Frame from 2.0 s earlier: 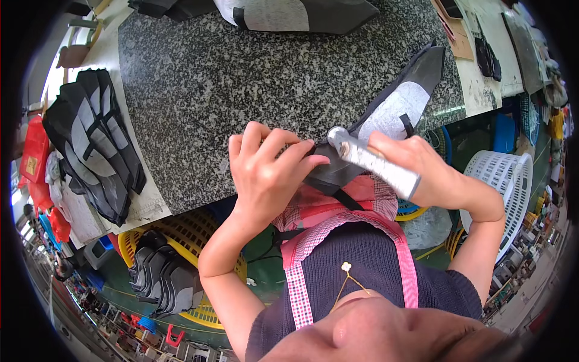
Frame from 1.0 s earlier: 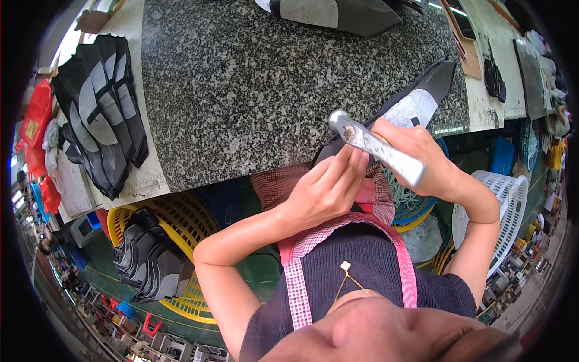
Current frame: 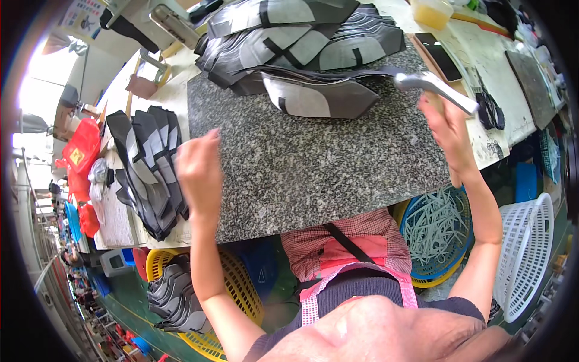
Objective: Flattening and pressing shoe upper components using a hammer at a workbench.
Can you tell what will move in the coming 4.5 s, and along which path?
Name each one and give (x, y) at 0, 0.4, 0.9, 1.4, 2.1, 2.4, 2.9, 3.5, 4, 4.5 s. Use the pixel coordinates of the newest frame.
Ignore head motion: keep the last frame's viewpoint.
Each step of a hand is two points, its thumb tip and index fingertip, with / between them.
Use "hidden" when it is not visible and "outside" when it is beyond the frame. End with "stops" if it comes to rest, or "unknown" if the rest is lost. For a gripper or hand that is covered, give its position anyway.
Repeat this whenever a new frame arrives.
metal hammer with wooden handle: (436, 91) (397, 64) (392, 59) (424, 59) (457, 65) (437, 167) (413, 200) (416, 183) (403, 196) (406, 190)
black and grey shoe upper piece: (312, 98) (320, 105) (323, 90) (314, 113) (233, 204) (336, 223) (330, 225) (331, 226) (332, 227) (337, 229)
black and grey shoe upper piece: (326, 74) (322, 78) (309, 65) (344, 81) (368, 66) stops
left hand: (217, 145)/(216, 130) (328, 109)/(318, 101) (332, 105)/(319, 71) (320, 123)/(310, 108) (222, 174)/(218, 165) (363, 199)/(363, 187) (368, 180)/(368, 178) (359, 194)/(364, 183) (354, 202)/(365, 190) (355, 203)/(359, 197)
right hand: (425, 104)/(418, 101) (388, 77)/(395, 74) (387, 73)/(390, 63) (411, 78)/(415, 82) (441, 72)/(437, 68) (435, 183)/(427, 188) (416, 210)/(413, 204) (417, 196)/(405, 181) (409, 202)/(403, 191) (403, 204)/(398, 191)

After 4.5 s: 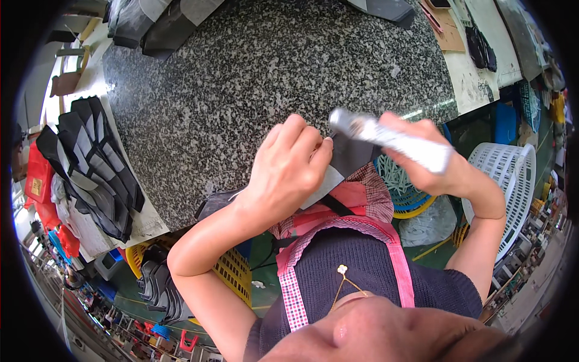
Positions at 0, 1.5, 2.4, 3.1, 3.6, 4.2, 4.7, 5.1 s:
metal hammer with wooden handle: (389, 138) (400, 108) (409, 123) (363, 168) (363, 165) (417, 111) (370, 159) (374, 164)
black and grey shoe upper piece: (303, 192) (346, 159) (342, 165) (339, 167) (340, 169) (373, 134) stops
left hand: (322, 153)/(326, 145) (332, 136)/(333, 123) (313, 159)/(330, 142) (308, 178)/(312, 165) (308, 178)/(307, 168) (332, 160)/(334, 143) (319, 169)/(324, 154) (316, 176)/(322, 158)
right hand: (386, 156)/(377, 138) (405, 125)/(402, 115) (397, 135)/(386, 106) (371, 176)/(363, 161) (368, 172)/(355, 160) (395, 130)/(382, 117) (383, 170)/(377, 156) (385, 170)/(378, 155)

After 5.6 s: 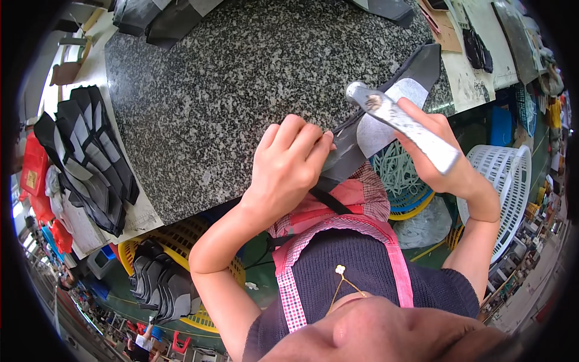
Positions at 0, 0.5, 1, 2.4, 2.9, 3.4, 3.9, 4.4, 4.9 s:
metal hammer with wooden handle: (401, 123) (371, 162) (380, 144) (436, 54) (429, 41) (481, 102) (401, 138) (396, 146) (420, 101)
black and grey shoe upper piece: (385, 118) (383, 117) (379, 116) (79, 182) (70, 172) stops
black and grey shoe upper piece: (378, 7) (378, 7) (378, 7) (378, 7) outside (343, 170) (298, 173) stops
left hand: (326, 150)/(326, 138) (313, 155)/(309, 142) (317, 163)/(312, 155) (95, 185)/(84, 177) outside (375, 158)/(359, 137) (319, 151)/(324, 117) (338, 111)/(338, 103) (326, 132)/(332, 119)
right hand: (401, 141)/(393, 122) (379, 171)/(372, 153) (380, 160)/(372, 139) (442, 62)/(424, 78) (433, 49)/(411, 66) (489, 127)/(457, 115) (401, 152)/(400, 146) (393, 166)/(384, 139) (418, 121)/(409, 105)

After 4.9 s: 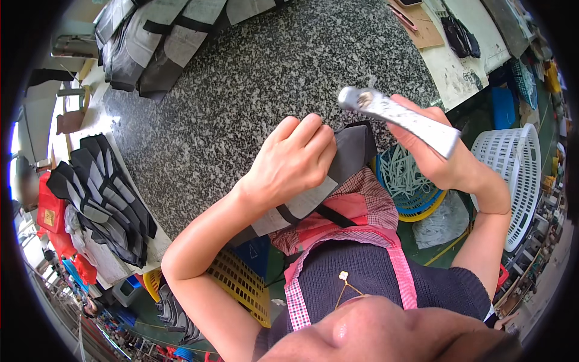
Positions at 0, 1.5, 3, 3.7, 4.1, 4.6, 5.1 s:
metal hammer with wooden handle: (398, 116) (363, 161) (400, 111) (389, 116) (374, 133) (344, 176) (335, 167)
black and grey shoe upper piece: (294, 203) (301, 200) (334, 167) (334, 164) (334, 169) (334, 171) (331, 177)
left hand: (317, 158)/(321, 144) (311, 165)/(317, 155) (317, 157)/(324, 143) (316, 164)/(318, 150) (312, 173)/(309, 162) (298, 191)/(302, 174) (295, 201)/(295, 187)
right hand: (398, 137)/(387, 122) (373, 166)/(366, 156) (393, 128)/(391, 119) (383, 140)/(375, 125) (375, 155)/(361, 138) (360, 184)/(349, 169) (347, 184)/(340, 175)

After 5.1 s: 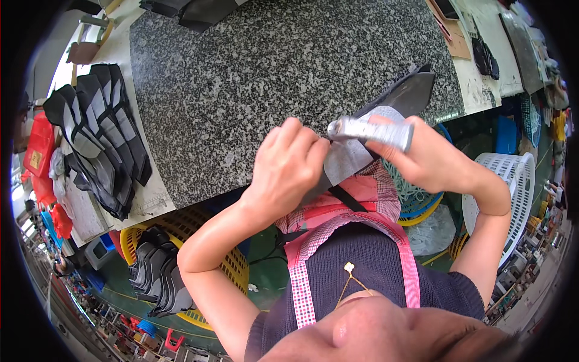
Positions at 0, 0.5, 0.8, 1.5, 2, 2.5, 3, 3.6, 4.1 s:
metal hammer with wooden handle: (371, 132) (412, 102) (380, 118) (370, 150) (371, 143) (382, 149) (376, 144) (367, 150) (374, 140)
black and grey shoe upper piece: (360, 145) (364, 133) (364, 137) (364, 136) (355, 137) (387, 120) (389, 115) (385, 117) (390, 111)
left hand: (318, 163)/(323, 149) (329, 147)/(333, 130) (326, 155)/(327, 138) (307, 162)/(312, 148) (295, 174)/(298, 160) (321, 150)/(330, 133) (319, 154)/(314, 141) (319, 163)/(321, 150) (346, 178)/(352, 153)
right hand: (380, 150)/(373, 141) (400, 129)/(391, 105) (397, 139)/(378, 130) (377, 168)/(371, 147) (370, 162)/(369, 140) (390, 162)/(385, 145) (387, 163)/(378, 147) (377, 160)/(376, 140) (374, 158)/(372, 136)

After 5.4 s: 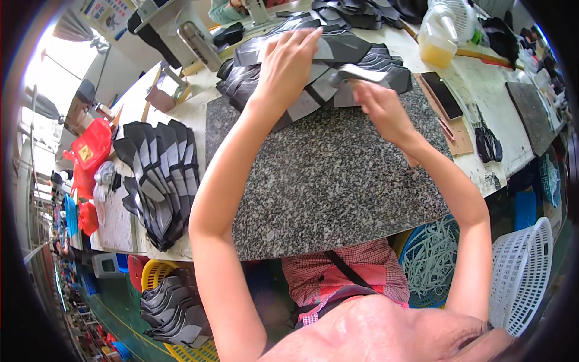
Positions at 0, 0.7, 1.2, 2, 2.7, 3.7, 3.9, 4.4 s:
metal hammer with wooden handle: (364, 78) (375, 87) (427, 222) (412, 215) (423, 210) (399, 227) (407, 224) (413, 209)
black and grey shoe upper piece: (294, 47) (299, 250) (344, 246) (341, 248) (342, 247) (339, 252) (342, 252) (370, 231)
left hand: (312, 51)/(316, 32) (332, 222)/(327, 221) (371, 219)/(373, 211) (371, 219)/(380, 209) (366, 228)/(378, 216) (352, 234)/(351, 230) (343, 242)/(352, 233) (376, 211)/(376, 206)
right hand: (360, 83)/(359, 98) (370, 102)/(367, 111) (424, 228)/(420, 221) (422, 222)/(417, 219) (418, 227)/(414, 213) (403, 240)/(401, 229) (398, 240)/(396, 224) (415, 213)/(415, 205)

